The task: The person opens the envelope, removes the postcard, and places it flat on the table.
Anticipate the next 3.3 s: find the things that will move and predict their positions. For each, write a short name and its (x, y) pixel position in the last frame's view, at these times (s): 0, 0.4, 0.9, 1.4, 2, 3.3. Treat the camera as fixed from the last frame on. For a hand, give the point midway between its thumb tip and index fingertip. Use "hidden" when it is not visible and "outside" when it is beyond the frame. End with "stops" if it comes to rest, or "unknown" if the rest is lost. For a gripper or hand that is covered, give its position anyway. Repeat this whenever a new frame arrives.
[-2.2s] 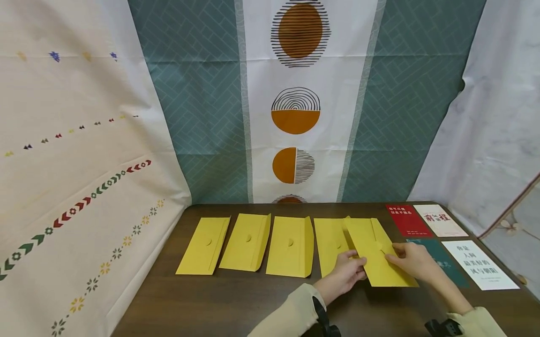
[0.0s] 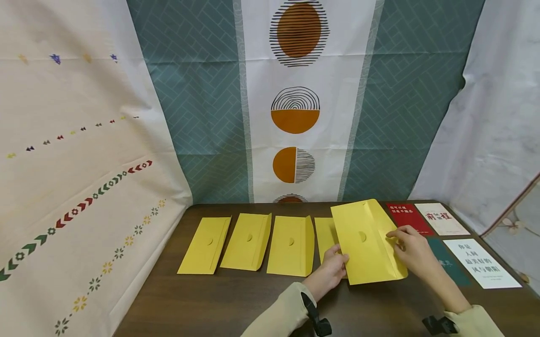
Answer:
yellow envelope: (368, 242) (368, 243) (368, 240) (379, 229) (379, 232) (383, 228)
dark green postcard with white text: hidden hidden hidden (389, 220) (400, 227) (418, 213)
left hand: (348, 250) (350, 250) (351, 250) (357, 257) (362, 262) (366, 257)
right hand: (388, 244) (376, 246) (373, 249) (387, 238) (405, 231) (441, 222)

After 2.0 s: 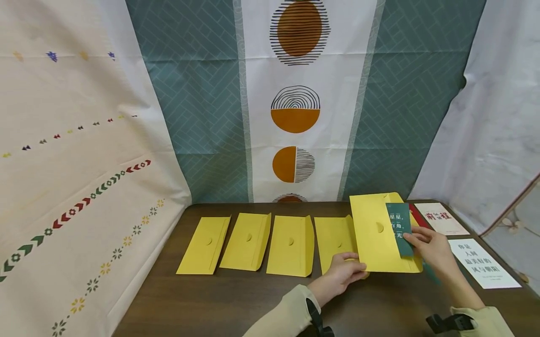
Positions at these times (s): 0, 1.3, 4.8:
yellow envelope: (380, 232) (383, 229) (387, 246)
dark green postcard with white text: (400, 227) (418, 213) (490, 316)
left hand: (362, 262) (367, 257) (379, 269)
right hand: (405, 231) (442, 222) unknown

